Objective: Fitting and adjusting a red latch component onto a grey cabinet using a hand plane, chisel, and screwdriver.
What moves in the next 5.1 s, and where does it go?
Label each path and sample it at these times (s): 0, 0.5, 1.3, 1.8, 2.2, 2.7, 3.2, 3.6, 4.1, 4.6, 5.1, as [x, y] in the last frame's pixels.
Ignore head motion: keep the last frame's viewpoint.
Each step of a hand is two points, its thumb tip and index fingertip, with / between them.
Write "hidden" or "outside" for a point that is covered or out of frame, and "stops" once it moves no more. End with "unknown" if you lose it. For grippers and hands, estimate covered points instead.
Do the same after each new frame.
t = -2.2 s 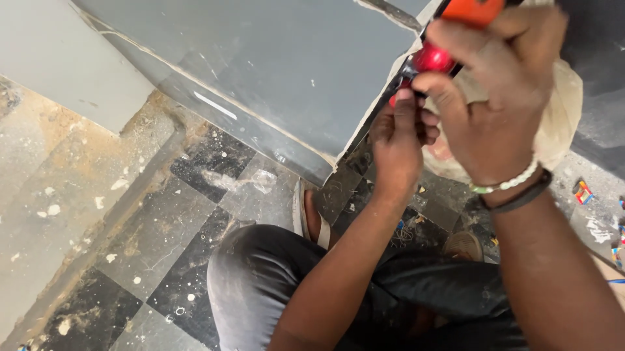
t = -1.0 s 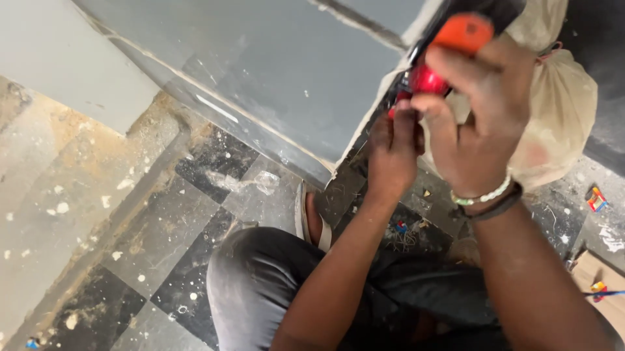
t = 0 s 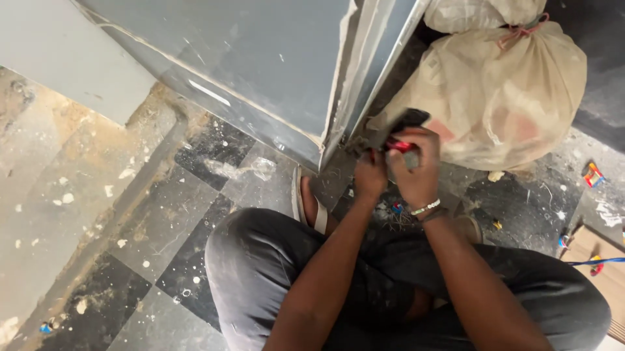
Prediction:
hand plane with red handles: [396, 142] [409, 171] [386, 205] stops
chisel with blue and red handle: hidden hidden hidden [221, 299] [176, 298] outside [478, 179] [469, 178] [467, 180] [476, 182] [480, 187]
left hand: [379, 148]/[376, 154] [393, 170]/[377, 173] [152, 256]/[147, 252] [228, 310]/[219, 306] [167, 314]/[172, 310] outside [485, 165]/[481, 137] [403, 132]/[349, 102] [407, 140]/[350, 108] [424, 138]/[353, 94] [399, 143]/[343, 114]
right hand: [393, 150]/[402, 137] [425, 170]/[428, 170] [427, 164]/[430, 164] [405, 176]/[402, 173] [403, 175]/[401, 175] [379, 171]/[380, 168] [471, 165]/[463, 153] [442, 162]/[440, 163] [443, 160]/[439, 163] [452, 161]/[447, 163] [459, 166]/[459, 168]

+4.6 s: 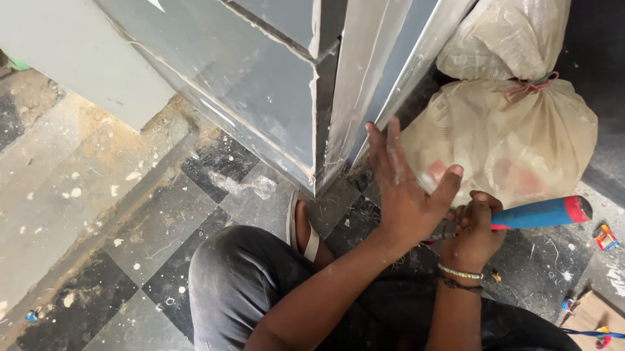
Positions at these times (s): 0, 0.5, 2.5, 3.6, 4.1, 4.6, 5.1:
chisel with blue and red handle: [504, 219] [507, 225] hidden [503, 233] [491, 229] [497, 227] [503, 224]
left hand: [455, 170]/[388, 121] [427, 172]/[375, 138] outside [392, 183]/[361, 159] [384, 188]/[353, 174] [379, 200]/[375, 202] [411, 169]/[371, 145]
right hand: [480, 196]/[475, 197] [487, 201]/[486, 203] [484, 187]/[480, 187] [486, 209]/[484, 210] [474, 205]/[475, 207] [476, 206]/[477, 206] [485, 201]/[484, 201]

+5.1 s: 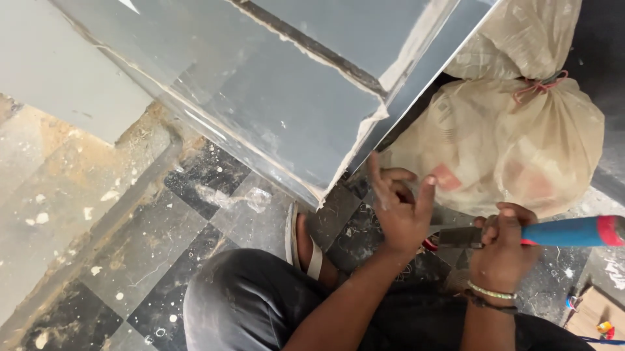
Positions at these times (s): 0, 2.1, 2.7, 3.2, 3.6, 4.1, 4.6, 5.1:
chisel with blue and red handle: [529, 234] hidden [483, 136] [469, 131] [466, 136] [473, 135] [484, 137] [455, 135]
left hand: [427, 176]/[379, 151] [402, 140]/[421, 137] [395, 148]/[415, 148] [393, 149]/[416, 145] [391, 152]/[413, 151] [395, 150]/[418, 149] [395, 151]/[417, 151] [386, 151]/[406, 151]

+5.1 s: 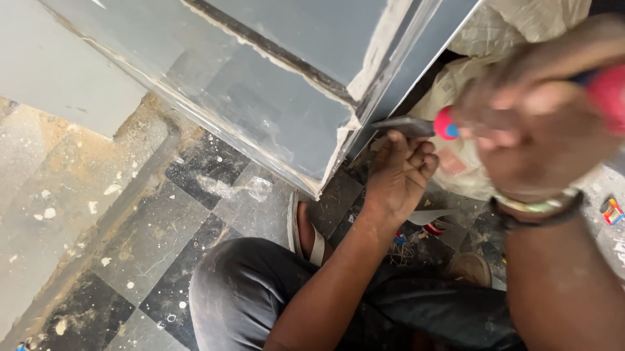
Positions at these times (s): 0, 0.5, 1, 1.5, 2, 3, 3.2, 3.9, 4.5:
chisel with blue and red handle: [469, 119] [465, 128] [471, 121] [490, 125] [492, 120] [456, 127] [482, 129] [445, 123] [438, 131]
left hand: [395, 136]/[415, 135] [392, 137]/[414, 137] [398, 136]/[419, 135] [404, 138]/[425, 137] [402, 140]/[424, 137] [391, 142]/[403, 143] [402, 139]/[419, 137] [387, 142]/[398, 138] [386, 147]/[399, 149]
right hand: [607, 93]/[519, 107] [594, 116]/[504, 115] [606, 101]/[511, 113] [589, 112]/[538, 109] [564, 118]/[538, 127] [532, 112]/[497, 112] [576, 110]/[526, 113] [577, 99]/[521, 119] [485, 111]/[470, 116]

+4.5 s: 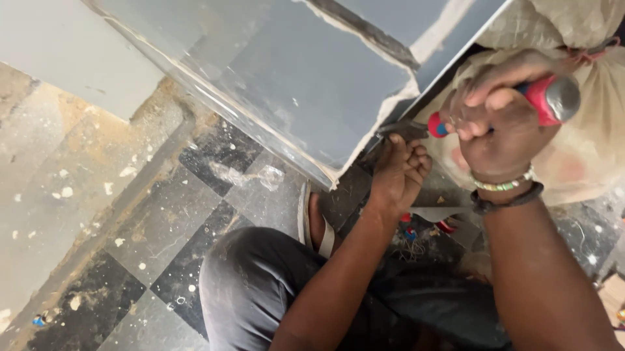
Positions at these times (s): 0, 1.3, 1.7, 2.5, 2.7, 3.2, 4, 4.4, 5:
chisel with blue and red handle: [457, 120] [457, 119] [458, 115] [467, 124] [456, 125] [461, 110] [464, 122] [464, 115] [472, 116]
left hand: [394, 135]/[408, 137] [397, 133]/[405, 138] [394, 132]/[412, 125] [399, 135]/[414, 138] [397, 135]/[407, 138] [396, 132]/[407, 134] [399, 134]/[412, 138] [398, 132]/[410, 135] [403, 134]/[414, 133]
right hand: [513, 98]/[493, 103] [508, 91]/[485, 98] [496, 75]/[483, 84] [481, 108]/[488, 97] [478, 123]/[480, 113] [512, 75]/[494, 91] [526, 108]/[488, 112] [519, 93]/[494, 97] [552, 85]/[507, 101]

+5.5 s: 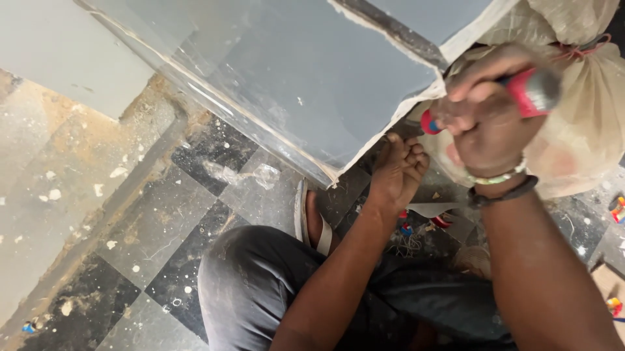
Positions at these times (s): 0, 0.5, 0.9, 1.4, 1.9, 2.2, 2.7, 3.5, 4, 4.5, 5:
chisel with blue and red handle: [449, 116] [470, 116] [460, 116] [474, 123] [468, 116] [446, 124] [497, 158] [552, 210] [557, 214] stops
left hand: [393, 136]/[409, 138] [398, 132]/[409, 135] [393, 135]/[402, 138] [398, 131]/[411, 135] [396, 132]/[408, 130] [388, 136]/[401, 140] [414, 155]/[416, 161] [447, 158]/[375, 120] [429, 157]/[371, 122] [414, 160]/[363, 135] [399, 164]/[357, 144]
right hand: [483, 73]/[474, 89] [523, 104]/[495, 103] [486, 95]/[478, 95] [494, 119]/[492, 100] [524, 95]/[490, 101] [475, 99]/[459, 105] [533, 156]/[513, 148] [570, 186]/[559, 195] [583, 190]/[573, 196] [580, 189]/[571, 196] [578, 192]/[569, 200]

